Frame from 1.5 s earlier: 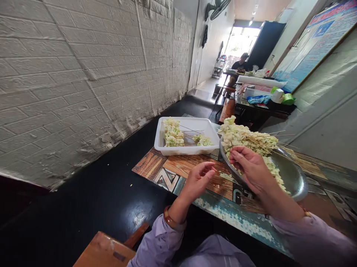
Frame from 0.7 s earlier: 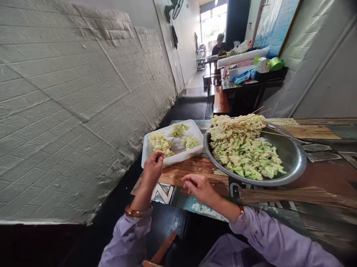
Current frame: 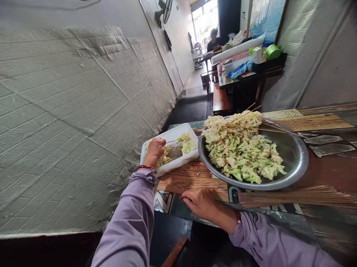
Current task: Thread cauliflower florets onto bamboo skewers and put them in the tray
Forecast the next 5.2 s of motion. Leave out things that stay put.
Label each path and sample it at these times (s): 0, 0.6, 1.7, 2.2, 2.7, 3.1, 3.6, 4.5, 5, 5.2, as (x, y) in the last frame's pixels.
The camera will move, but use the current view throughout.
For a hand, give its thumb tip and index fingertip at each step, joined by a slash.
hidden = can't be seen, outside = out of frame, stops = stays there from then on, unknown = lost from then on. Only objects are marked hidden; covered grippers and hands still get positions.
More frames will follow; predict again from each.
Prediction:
thin bamboo skewer: hidden hidden hidden hidden hidden hidden hidden (287, 247) (290, 236) (292, 236)
left hand: (164, 145)/(166, 147) (164, 145)/(165, 147) (184, 153)/(184, 149) (237, 201)/(239, 196) (250, 198)/(249, 199) (243, 199)/(244, 202) (188, 197)/(189, 197) (227, 178)/(229, 172) (238, 162)/(236, 161) (238, 158)/(238, 159)
right hand: (185, 200)/(181, 201) (184, 200)/(181, 202) (190, 204)/(187, 201) (266, 205)/(258, 197) (260, 200)/(252, 195) (259, 201)/(253, 196) (258, 202)/(253, 192) (265, 204)/(254, 193) (274, 195)/(268, 195) (275, 195)/(270, 196)

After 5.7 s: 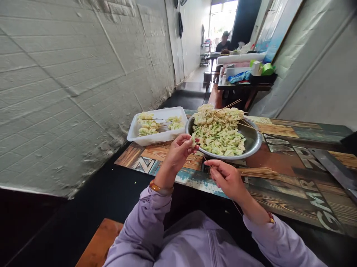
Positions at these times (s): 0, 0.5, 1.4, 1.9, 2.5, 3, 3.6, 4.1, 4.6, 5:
thin bamboo skewer: (223, 185) (218, 185) (206, 192) (207, 193) (206, 193) (206, 192) (206, 194) (207, 199) (206, 197) (211, 192)
round white cauliflower floret: (194, 139) (198, 151) (183, 159) (184, 161) (184, 161) (185, 161) (189, 162) (190, 163) (192, 163) (195, 163)
left hand: (195, 141)/(192, 139) (196, 152)/(195, 147) (184, 159)/(183, 155) (185, 160)/(185, 157) (185, 160)/(185, 157) (186, 163)/(186, 159) (186, 163)/(190, 158) (189, 164)/(190, 166) (194, 166)/(193, 169) (193, 164)/(195, 164)
right hand: (212, 168)/(206, 163) (208, 168)/(201, 155) (195, 175)/(189, 164) (196, 175)/(189, 164) (196, 176)/(188, 164) (196, 176)/(188, 165) (198, 177)/(191, 166) (198, 177)/(193, 176) (198, 174)/(193, 175) (197, 171)/(193, 174)

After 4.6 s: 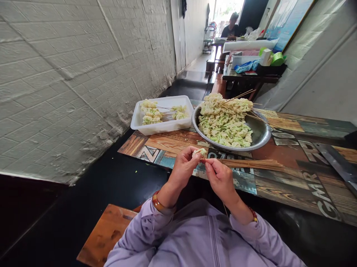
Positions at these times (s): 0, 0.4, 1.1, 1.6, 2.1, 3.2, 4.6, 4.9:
thin bamboo skewer: (216, 185) (220, 180) (224, 180) (253, 164) (262, 165) (263, 167) (258, 165) (257, 161)
round white cauliflower floret: (201, 152) (204, 152) (213, 150) (245, 138) (253, 141) (252, 143) (248, 142) (243, 136)
left hand: (204, 155)/(203, 158) (203, 153)/(203, 153) (215, 149)/(211, 150) (222, 128)/(220, 129) (221, 131)/(223, 133) (219, 135)/(219, 135) (229, 118)/(222, 117) (230, 117)/(224, 116)
right hand: (207, 163)/(201, 164) (206, 160)/(201, 164) (217, 157)/(210, 160) (244, 144)/(238, 148) (258, 145)/(254, 145) (258, 145)/(253, 146) (254, 145)/(248, 147) (248, 142)/(241, 145)

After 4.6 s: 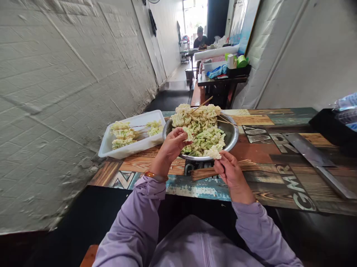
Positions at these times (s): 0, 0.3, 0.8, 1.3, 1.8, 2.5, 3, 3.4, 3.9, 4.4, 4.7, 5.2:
thin bamboo skewer: (226, 175) (222, 173) (208, 170) (188, 164) (176, 161) (173, 170) (176, 188) (183, 194) (190, 197) (195, 196) stops
round white cauliflower floret: (214, 153) (206, 148) (193, 147) (178, 142) (169, 142) (163, 147) (162, 160) (169, 164) (176, 166) (181, 166) stops
green-stemmed cauliflower floret: (188, 134) (186, 132) (180, 134) (166, 134) (156, 135) (151, 145) (151, 158) (157, 162) (163, 158) (168, 157) stops
left hand: (189, 133)/(185, 132) (189, 133)/(186, 131) (180, 134)/(180, 131) (163, 133)/(164, 132) (153, 136)/(157, 133) (143, 143)/(153, 139) (144, 162)/(149, 153) (151, 165)/(155, 160) (158, 163)/(158, 160) (163, 163)/(162, 162) (165, 164)/(165, 162) (167, 165)/(167, 164)
right hand: (218, 156)/(216, 157) (211, 155)/(207, 157) (199, 154)/(194, 155) (180, 152)/(176, 154) (168, 152)/(165, 152) (163, 159)/(161, 158) (163, 173)/(161, 170) (169, 177)/(167, 174) (176, 178)/(173, 176) (181, 177)/(179, 178) (182, 177)/(180, 181) (182, 176)/(178, 178)

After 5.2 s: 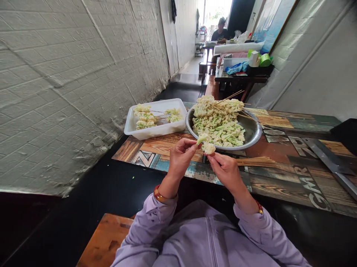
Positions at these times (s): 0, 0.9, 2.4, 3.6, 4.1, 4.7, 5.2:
thin bamboo skewer: (221, 177) (218, 178) (214, 185) (213, 184) (214, 180) (213, 177) (222, 162)
round white cauliflower floret: (209, 148) (204, 151) (204, 155) (204, 154) (203, 153) (201, 150) (210, 134)
green-stemmed cauliflower floret: (202, 139) (195, 144) (195, 148) (198, 149) (196, 149) (193, 148) (202, 133)
left hand: (200, 145)/(197, 144) (189, 146)/(190, 132) (196, 148)/(195, 145) (198, 151)/(196, 152) (197, 149)/(194, 147) (197, 147)/(194, 140) (205, 135)/(202, 126)
right hand: (210, 157)/(203, 160) (205, 162)/(198, 162) (203, 163)/(197, 165) (203, 161)/(198, 169) (202, 159)/(197, 165) (200, 156)/(197, 161) (211, 137)/(208, 149)

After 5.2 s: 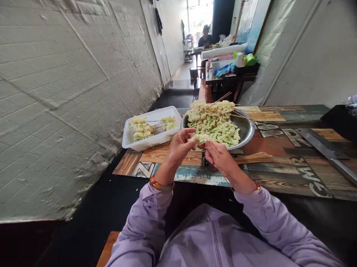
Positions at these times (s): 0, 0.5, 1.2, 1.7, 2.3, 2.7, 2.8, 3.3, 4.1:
thin bamboo skewer: (219, 165) (229, 157) (234, 163) (233, 166) (229, 170) (228, 168) (227, 169) (223, 171) (224, 172)
round white cauliflower floret: (204, 139) (218, 130) (225, 131) (224, 134) (220, 139) (219, 137) (218, 138) stops
green-stemmed cauliflower floret: (197, 139) (211, 128) (217, 128) (219, 130) (215, 134) (211, 133) (211, 133) (206, 136) (207, 137)
left hand: (199, 140)/(196, 132) (213, 128)/(211, 123) (220, 131)/(217, 121) (223, 129)/(219, 125) (219, 134)/(215, 138) (217, 136)/(213, 128) (219, 139)/(213, 126) (212, 137)/(207, 133) (212, 135)/(208, 137)
right hand: (206, 142)/(205, 153) (218, 132)/(213, 143) (223, 140)/(219, 147) (222, 142)/(218, 148) (219, 146)/(215, 151) (217, 145)/(212, 150) (216, 145)/(211, 149) (214, 147)/(207, 150) (215, 148)/(209, 153)

